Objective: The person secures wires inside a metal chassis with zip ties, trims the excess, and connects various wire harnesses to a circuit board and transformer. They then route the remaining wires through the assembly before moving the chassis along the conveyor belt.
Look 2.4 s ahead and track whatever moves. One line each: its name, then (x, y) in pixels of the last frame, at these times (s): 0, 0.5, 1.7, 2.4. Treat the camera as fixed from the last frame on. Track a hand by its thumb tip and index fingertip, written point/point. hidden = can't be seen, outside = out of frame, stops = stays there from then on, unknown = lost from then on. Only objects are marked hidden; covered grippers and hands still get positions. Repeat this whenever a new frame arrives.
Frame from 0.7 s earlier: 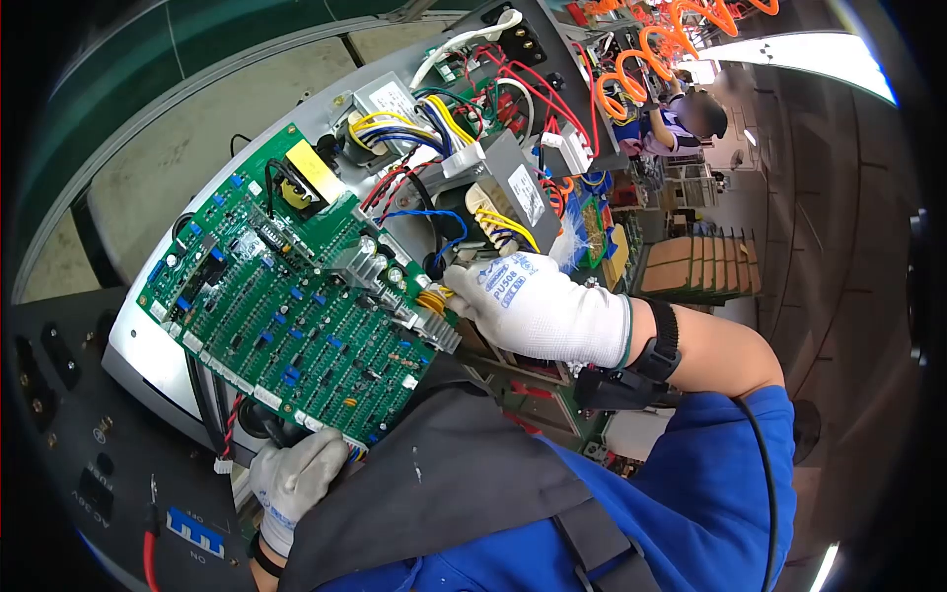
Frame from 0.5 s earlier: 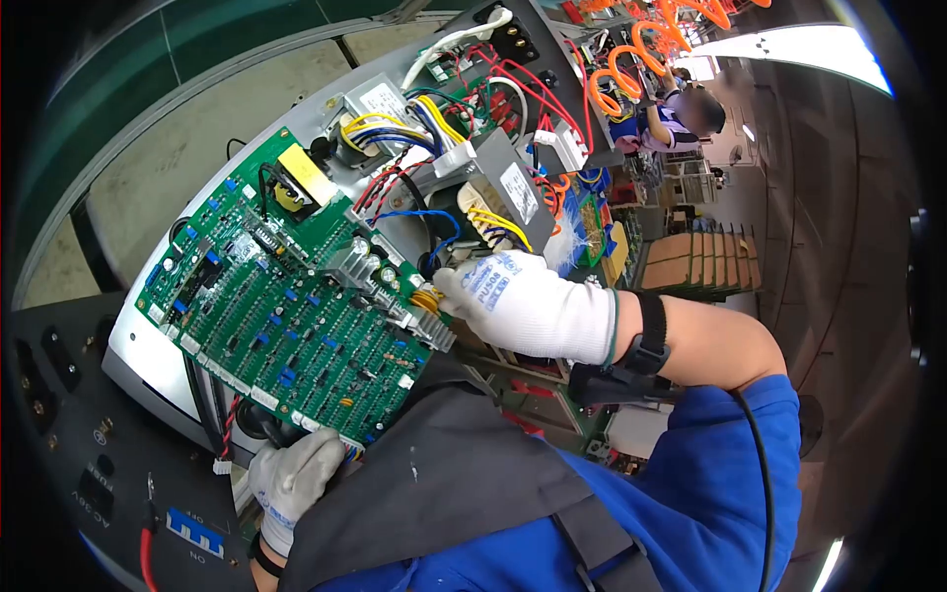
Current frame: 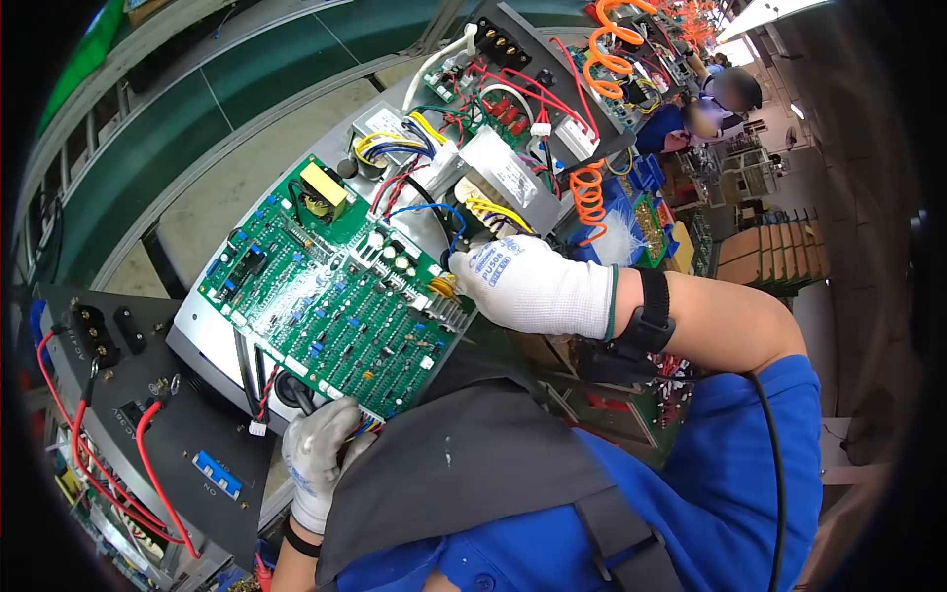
yellow wire harness with connector: (444, 284) (443, 287) (470, 286) (470, 286)
left hand: (376, 436)/(355, 416) (365, 435)/(352, 418) (431, 313)/(433, 298) (404, 328)/(370, 337)
right hand: (478, 287)/(472, 280) (480, 309)/(470, 284) (447, 235)/(413, 249) (463, 293)/(390, 268)

